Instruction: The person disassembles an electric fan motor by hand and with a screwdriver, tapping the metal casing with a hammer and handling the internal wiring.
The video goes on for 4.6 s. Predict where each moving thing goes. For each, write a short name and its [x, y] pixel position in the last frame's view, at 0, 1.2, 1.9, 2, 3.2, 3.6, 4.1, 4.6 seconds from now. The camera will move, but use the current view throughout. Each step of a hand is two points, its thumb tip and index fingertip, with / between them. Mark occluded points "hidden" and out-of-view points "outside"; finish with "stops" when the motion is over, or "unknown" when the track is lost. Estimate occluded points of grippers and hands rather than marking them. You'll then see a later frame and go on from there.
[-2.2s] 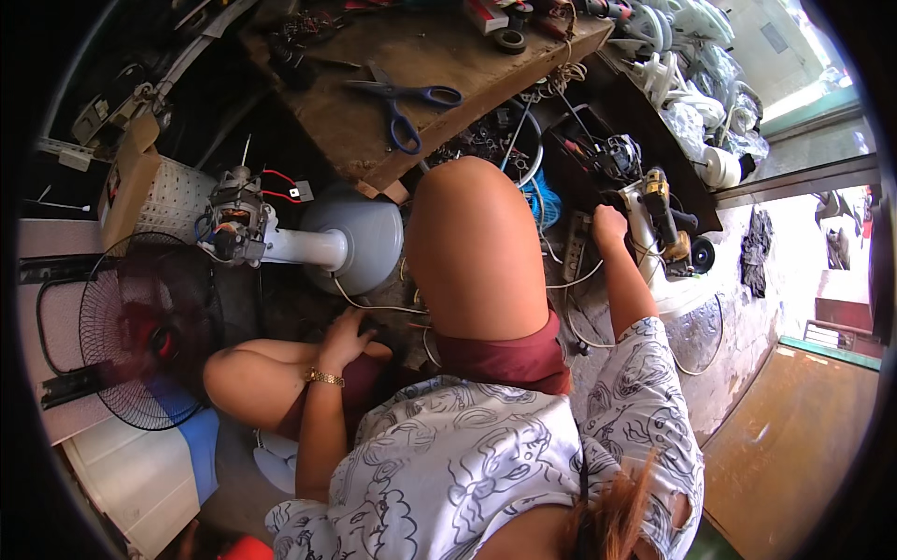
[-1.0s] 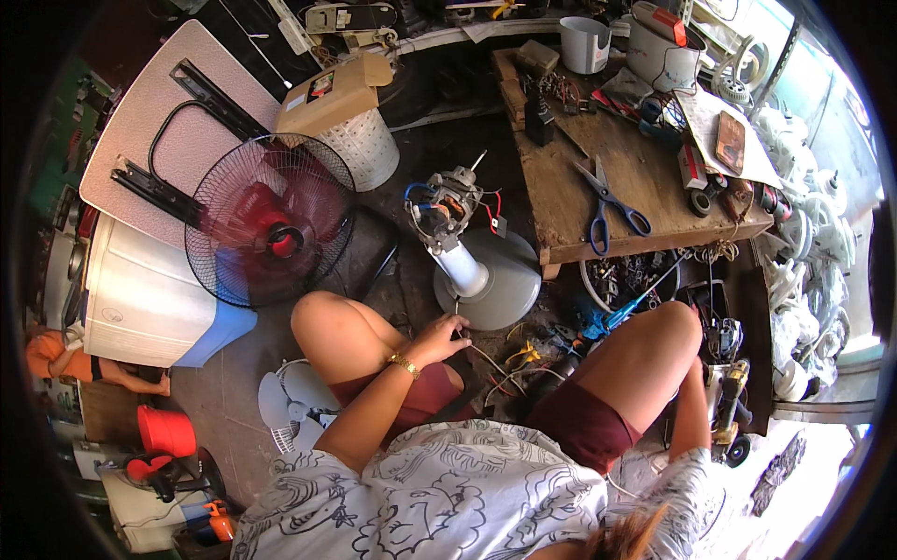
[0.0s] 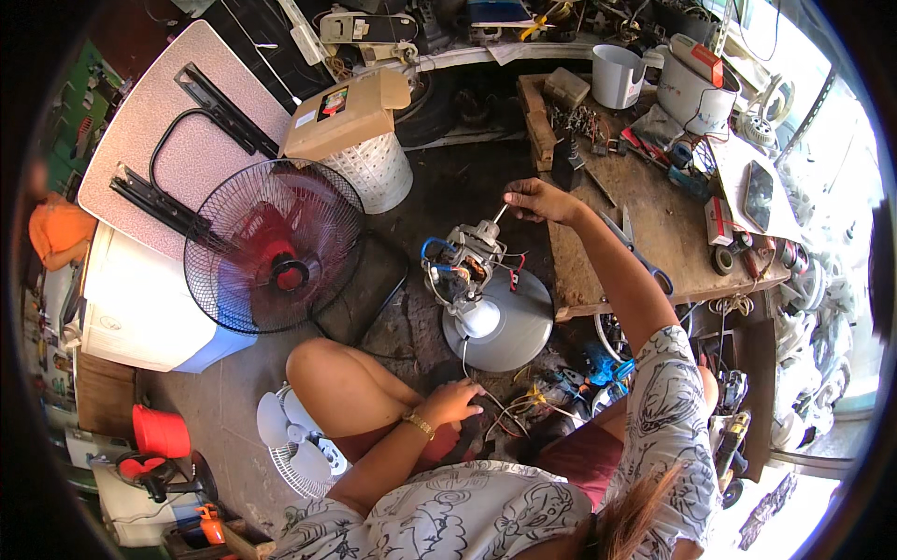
fan motor on white stand: [465, 262] [468, 258] [468, 255] [470, 256] [453, 252] [453, 252] [453, 252] [463, 240]
small switch with red wires: [514, 279] [514, 279] [514, 279] [514, 279] [514, 279] [514, 279] [514, 279] [494, 296]
left hand: [479, 410]/[481, 393] [481, 410]/[483, 393] [481, 410]/[483, 393] [481, 410]/[483, 393] [476, 409]/[479, 391] [467, 416]/[468, 399] [503, 375]/[500, 355] [498, 299]/[498, 288]
right hand: [503, 196]/[503, 206] [506, 186]/[512, 209] [500, 190]/[511, 210] [504, 193]/[514, 211] [702, 379]/[702, 389] [665, 404]/[667, 402] [701, 383]/[700, 388] [562, 231]/[564, 225]

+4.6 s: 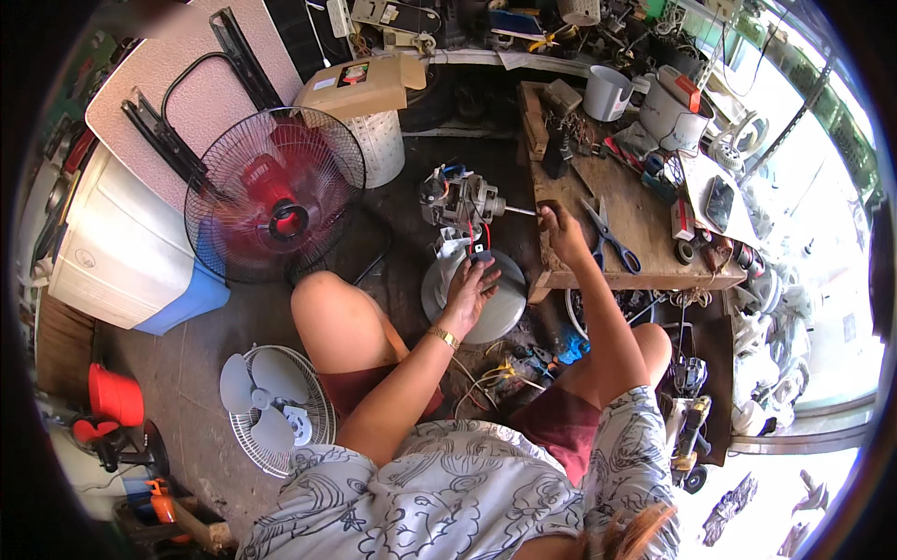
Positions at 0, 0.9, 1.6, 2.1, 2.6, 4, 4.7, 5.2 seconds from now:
small switch with red wires: [481, 255] [459, 261] [455, 260] [459, 261] [457, 260] [439, 253] [456, 258] [458, 261]
left hand: [481, 263]/[480, 256] [457, 261]/[463, 262] [452, 261]/[458, 262] [454, 261]/[459, 263] [452, 262]/[457, 263] [428, 262]/[441, 260] [431, 262]/[434, 261] [433, 266]/[435, 266]
right hand: [544, 206]/[544, 204] [526, 214]/[529, 225] [531, 213]/[530, 233] [532, 219]/[538, 203] [527, 216]/[530, 221] [643, 234]/[632, 231] [622, 403]/[626, 403] [628, 398]/[628, 400]

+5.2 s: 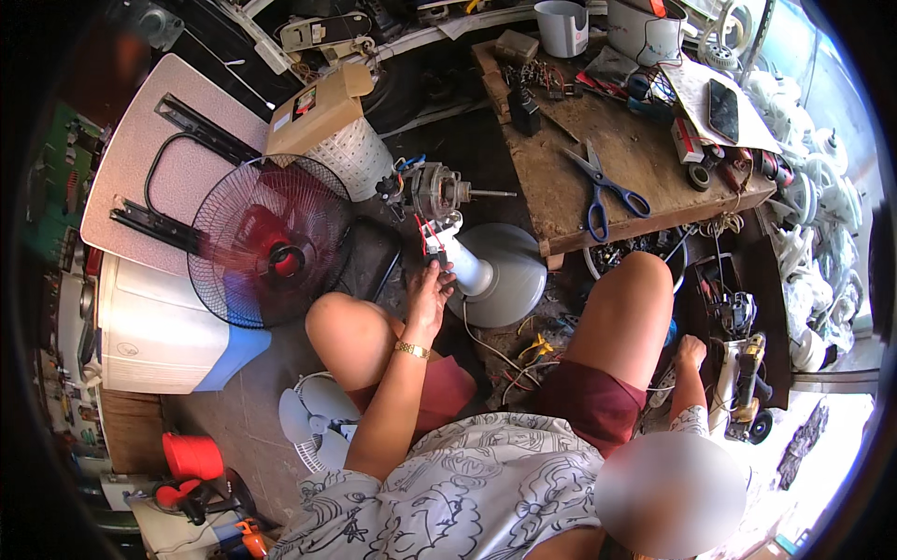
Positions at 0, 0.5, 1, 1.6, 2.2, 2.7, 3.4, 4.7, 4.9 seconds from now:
fan motor on white stand: [430, 190] [430, 190] [430, 190] [437, 191] [442, 198] [427, 198] [419, 224] [406, 250] [412, 247]
small switch with red wires: [436, 259] [426, 256] [411, 299] stops
left hand: [432, 262]/[436, 261] [426, 264]/[430, 264] [420, 267]/[412, 259] [433, 182]/[436, 156] [439, 197]/[447, 171] [420, 214]/[437, 161] [410, 241]/[427, 190] [395, 270]/[398, 219] [394, 269]/[400, 216]
right hand: [685, 345]/[685, 347] [674, 352]/[681, 352] [691, 272]/[691, 269] [498, 194]/[502, 192] [498, 199]/[502, 195] [488, 207]/[494, 203] [494, 221]/[499, 217] [624, 343]/[627, 334] [609, 338]/[618, 329]

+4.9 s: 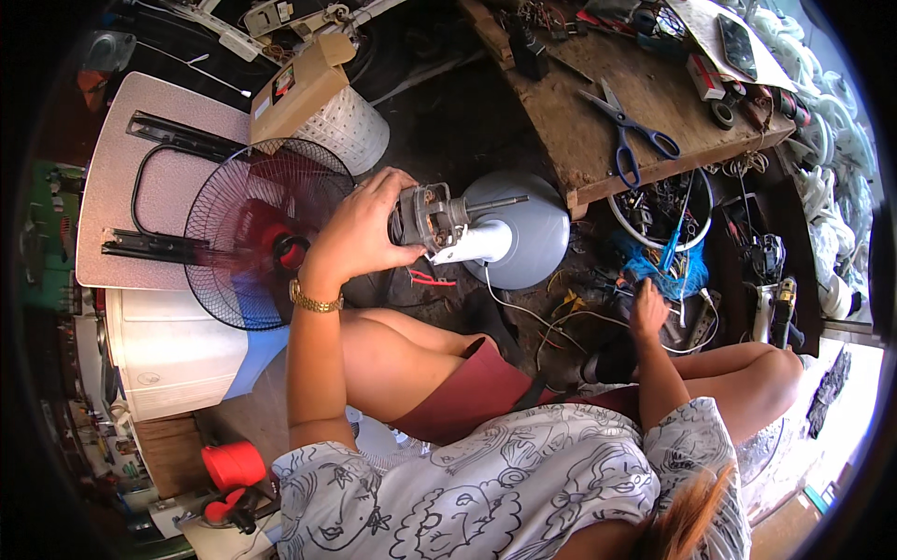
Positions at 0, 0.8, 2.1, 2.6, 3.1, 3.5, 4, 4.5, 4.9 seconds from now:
fan motor on white stand: [428, 217] [425, 204] [405, 193] [407, 213] [419, 207] [445, 209] [435, 237] [430, 230] [431, 215]
claw hammer: [634, 297] [535, 220] [550, 216] [517, 179] [597, 289] stops
left hand: [414, 246]/[411, 185] [417, 230]/[407, 176] [399, 221]/[389, 170] [394, 247]/[390, 186] [417, 237]/[404, 181] [437, 235]/[426, 181] [424, 269]/[414, 209] [421, 261]/[413, 202] [422, 242]/[410, 190]
right hand: [641, 290]/[648, 280] [531, 234]/[535, 214] [546, 208]/[537, 219] [518, 172]/[509, 169] [602, 292]/[601, 277] [555, 209]/[560, 173] [518, 213]/[527, 219] [512, 210]/[520, 208] [509, 199]/[515, 193]

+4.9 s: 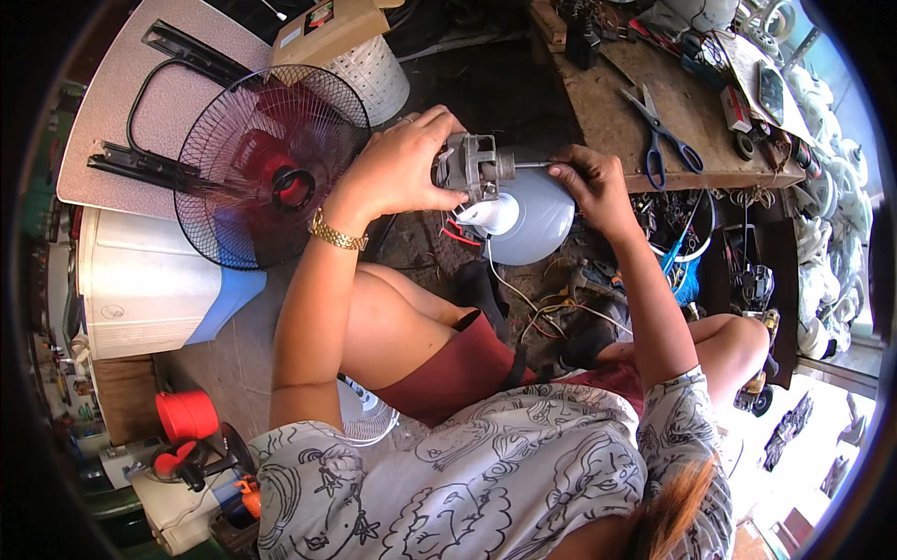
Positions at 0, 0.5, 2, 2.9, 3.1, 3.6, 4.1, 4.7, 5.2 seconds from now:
fan motor on white stand: [474, 167] [482, 134] [487, 103] [487, 103] [487, 103] [487, 103] [487, 103] [487, 103] [474, 105]
white power cord with plug: [695, 311] [695, 311] [695, 311] [697, 314] [712, 305] [711, 332] [702, 331] hidden hidden
small switch with red wires: [474, 237] [474, 237] [469, 162] [458, 160] [422, 170] [425, 156] [432, 149] [438, 145] [427, 157]
left hand: [456, 193]/[455, 137] [470, 151]/[468, 104] [452, 157]/[447, 154] [411, 134]/[426, 143] [380, 152]/[397, 160] [379, 130]/[395, 140] [397, 130]/[413, 140] [424, 144]/[426, 137] [420, 154]/[424, 148]
right hand: [550, 170]/[555, 166] [572, 141]/[584, 117] [736, 344]/[740, 335] [697, 312]/[700, 312] [716, 309]/[718, 312] [712, 319]/[713, 324] [705, 315]/[705, 318] [747, 245]/[744, 251] [547, 109]/[551, 110]

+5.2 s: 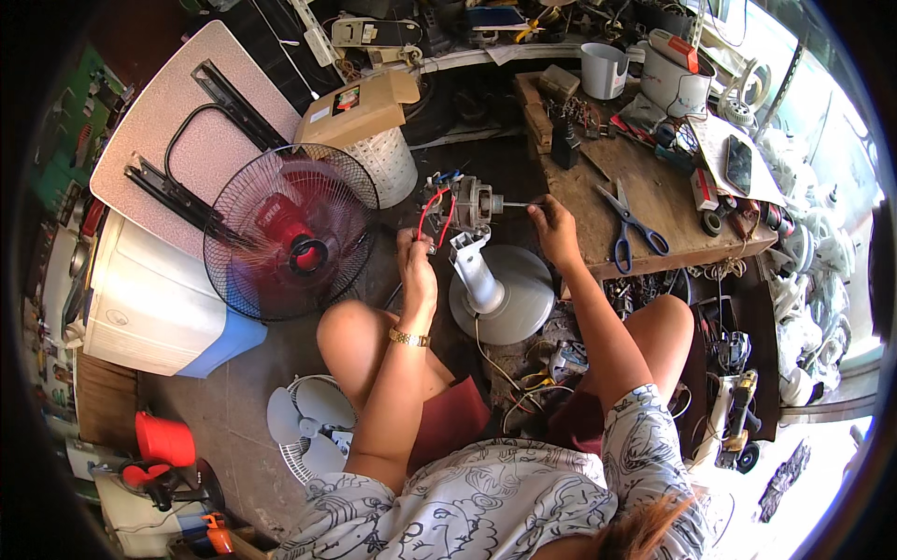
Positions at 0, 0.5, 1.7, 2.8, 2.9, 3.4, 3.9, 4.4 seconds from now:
right hand: [529, 206]/[534, 206] [534, 203]/[540, 211] [538, 202]/[544, 207] [514, 170]/[529, 191] [516, 170]/[529, 192] [525, 179]/[531, 196] stops

